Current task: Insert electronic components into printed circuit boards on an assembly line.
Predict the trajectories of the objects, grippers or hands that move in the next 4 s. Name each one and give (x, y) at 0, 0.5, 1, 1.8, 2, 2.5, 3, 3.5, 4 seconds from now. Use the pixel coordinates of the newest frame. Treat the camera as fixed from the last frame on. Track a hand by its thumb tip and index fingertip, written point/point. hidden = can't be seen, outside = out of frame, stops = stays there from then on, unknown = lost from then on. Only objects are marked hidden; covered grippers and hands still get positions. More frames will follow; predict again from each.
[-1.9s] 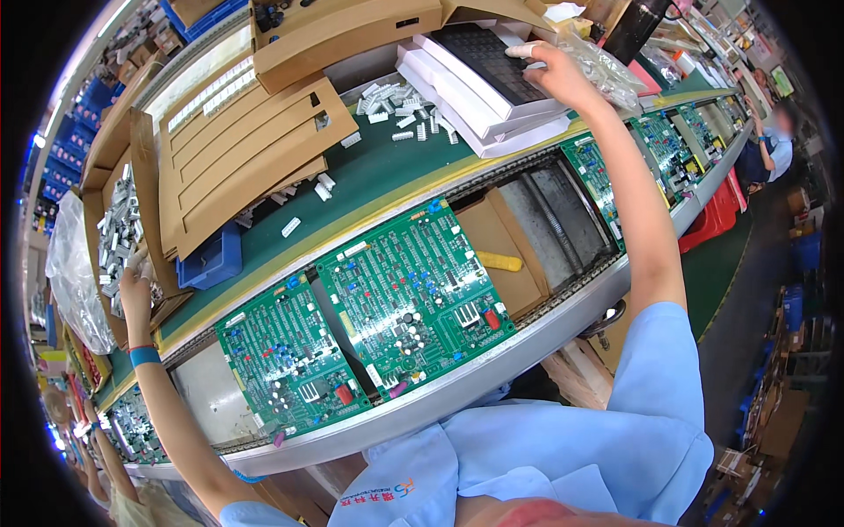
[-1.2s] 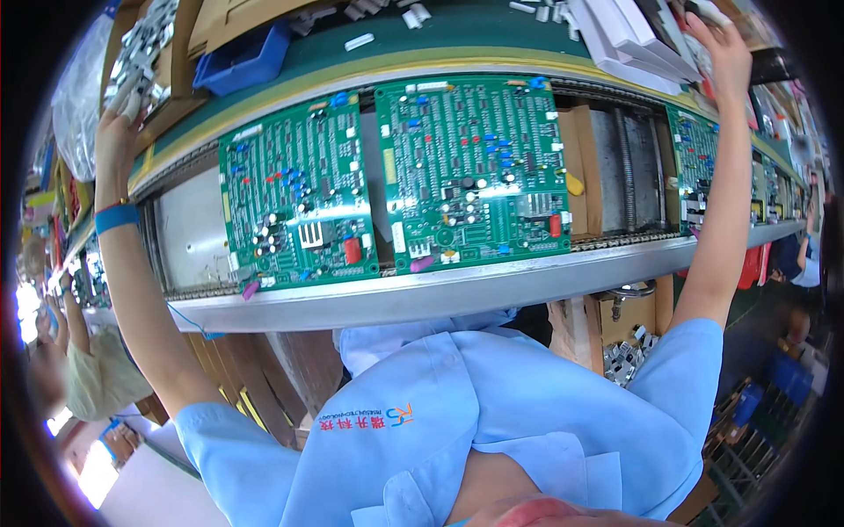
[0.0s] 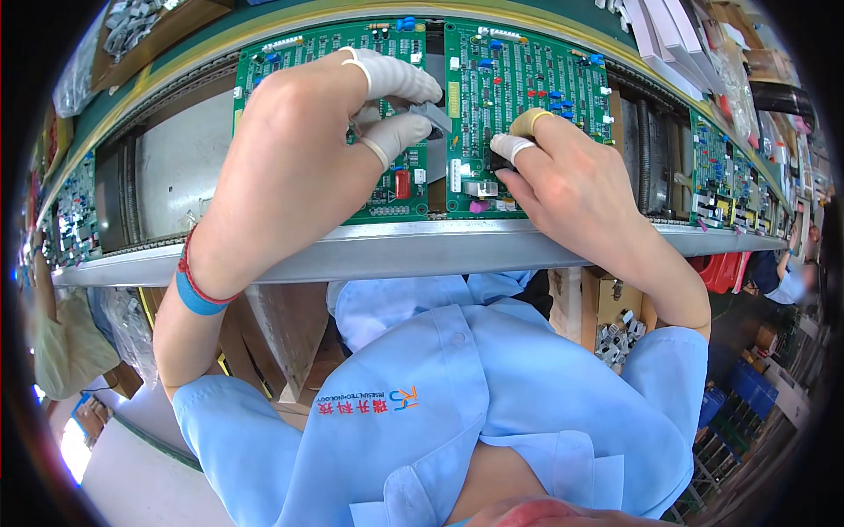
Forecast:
black cube relay: hidden (559, 91) (573, 93) (533, 80) (414, 84) (282, 158) (282, 169) stops
small aluminium heat sink: (433, 119) (471, 168) (483, 185) (500, 188) stops
small aluminium heat sink: hidden hidden hidden hidden hidden hidden hidden (226, 167) (263, 177)
left hand: (406, 128)/(427, 88) (451, 167)/(471, 147) (452, 175)/(476, 149) (170, 8)/(174, 1) (168, 10)/(178, 0) unknown
right hand: (516, 175)/(515, 154) (558, 112)/(552, 72) (568, 116)/(575, 76) (535, 102)/(516, 60) (423, 102)/(390, 68) (293, 164)/(270, 154) (291, 166)/(269, 159) (341, 98)/(292, 61) (463, 71)/(436, 34)

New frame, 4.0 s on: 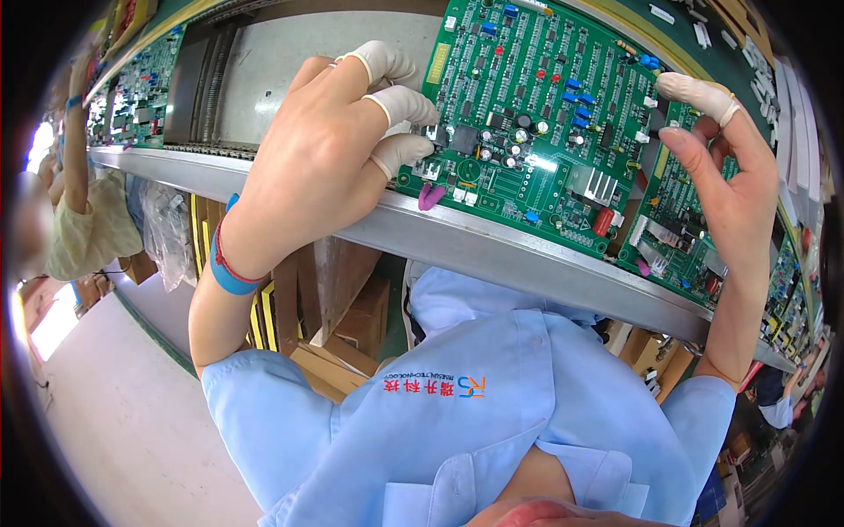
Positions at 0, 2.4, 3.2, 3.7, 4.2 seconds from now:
small aluminium heat sink: (434, 136) (455, 167) stops
left hand: (406, 146)/(422, 112) (375, 27)/(388, 5) (186, 255)/(178, 242) outside outside

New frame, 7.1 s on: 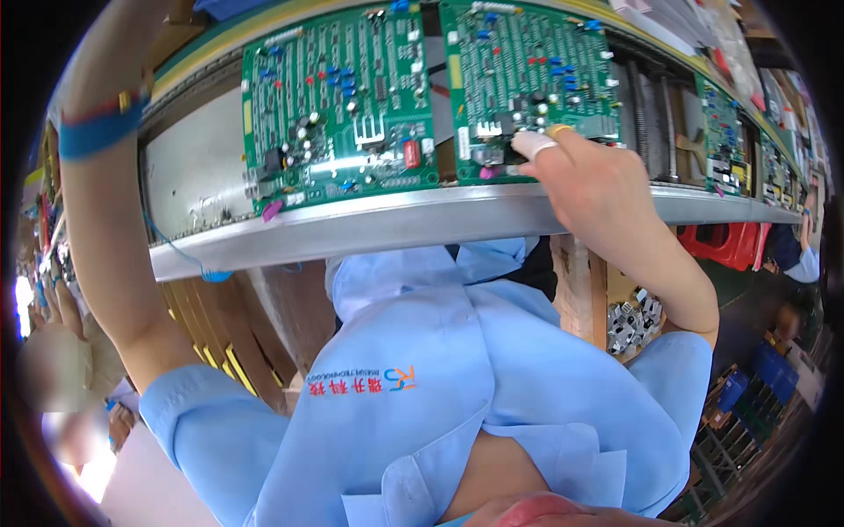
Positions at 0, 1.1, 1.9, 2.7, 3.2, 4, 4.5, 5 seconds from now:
black cylindrical capacitor: (517, 150) hidden (555, 157) stops
black cylindrical capacitor: hidden (659, 181) (600, 179) (301, 182) (300, 183) (304, 186) hidden hidden
right hand: (538, 178)/(535, 160) (642, 186)/(633, 158) (614, 165)/(594, 144) (319, 189)/(310, 166) (319, 189)/(311, 167) (324, 186)/(304, 168) (398, 185)/(369, 139) (530, 203)/(537, 154)

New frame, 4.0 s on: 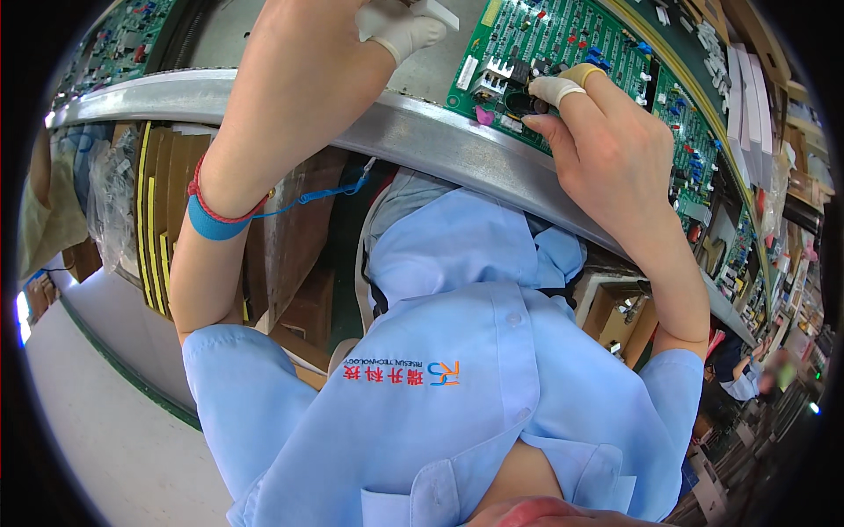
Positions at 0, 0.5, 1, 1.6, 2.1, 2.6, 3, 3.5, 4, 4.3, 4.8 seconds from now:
black cylindrical capacitor: (524, 103) hidden hidden hidden hidden hidden hidden (547, 116) stops
white rectangular ceramic resistor: (437, 14) hidden hidden hidden hidden hidden hidden (558, 149) stops
finned heat sink with transistor: hidden hidden hidden hidden hidden (610, 337) (611, 320) (642, 296) (717, 223) (701, 222) (682, 221)
left hand: (429, 26)/outside (554, 88)/(641, 97) (516, 103)/(607, 88) (537, 126)/(603, 87) (489, 56)/outside (558, 62)/(613, 25) (527, 67)/(588, 27) (101, 186)/(90, 167) (144, 198)/(131, 198) (149, 175)/(140, 168) (149, 186)/(151, 172)
right hand: (535, 117)/(540, 89) (621, 167)/(632, 122) (667, 234)/(679, 205) (674, 237)/(685, 212) (684, 343)/(687, 344) (606, 337)/(615, 336) (606, 322)/(618, 328) (726, 320)/(732, 313) (712, 237)/(734, 210) (698, 238)/(713, 221) (679, 233)/(693, 224)

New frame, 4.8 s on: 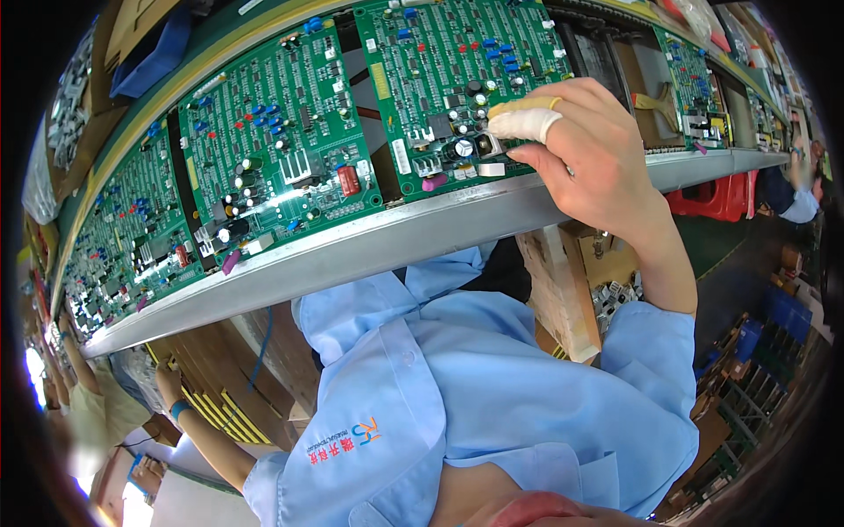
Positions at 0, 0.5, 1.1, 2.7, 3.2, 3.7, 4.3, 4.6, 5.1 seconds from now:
finned heat sink with transistor: (488, 144) (490, 145) (505, 118) stops
yellow transformer: hidden (136, 391) (333, 92) (547, 122) (543, 114) (546, 117) (546, 115) (551, 123) (563, 133)
left hand: (173, 363)/(168, 352) (134, 389)/(129, 382) (262, 192)/(225, 32) (482, 126)/(557, 53) (479, 121)/(547, 49) (484, 125)/(539, 53) (488, 125)/(519, 59) (487, 133)/(536, 72) (504, 130)/(538, 76)
right hand: (519, 150)/(515, 130) (521, 146)/(506, 132) (688, 204)/(700, 189) (602, 260)/(613, 257) stops

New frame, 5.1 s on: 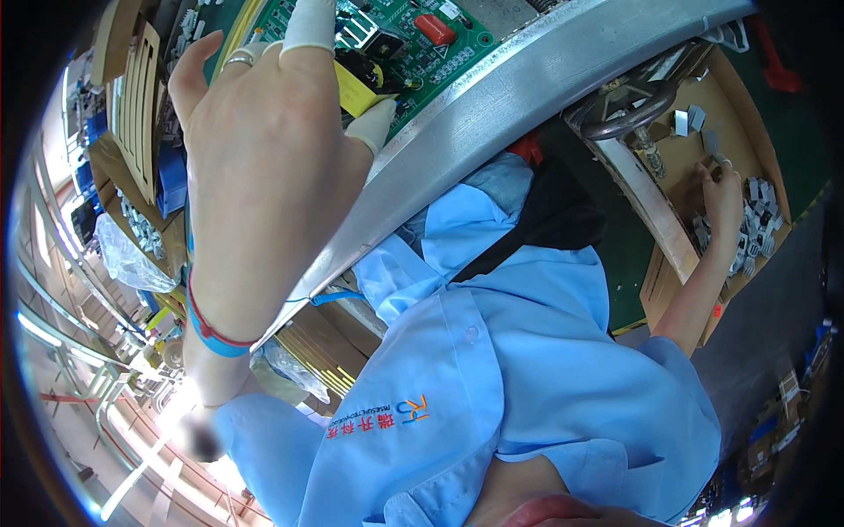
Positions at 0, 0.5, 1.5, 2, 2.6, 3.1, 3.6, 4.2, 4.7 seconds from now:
yellow transformer: (361, 84) (361, 81) (366, 66) (368, 58) (368, 58) (368, 58) (368, 58) (368, 58) hidden
finned heat sink with transistor: hidden hidden hidden hidden (729, 155) (740, 125) (632, 52) (241, 397) hidden
left hand: (356, 106)/(317, 46) (336, 101)/(325, 7) (217, 479)/(194, 465) unknown
right hand: (704, 164)/(719, 158) (702, 163)/(718, 160) (725, 133)/(732, 130) (718, 128)/(727, 122) (716, 154)/(728, 152) (722, 127)/(730, 111) (638, 107)/outside (216, 345)/(193, 342) (250, 369)/(213, 365)

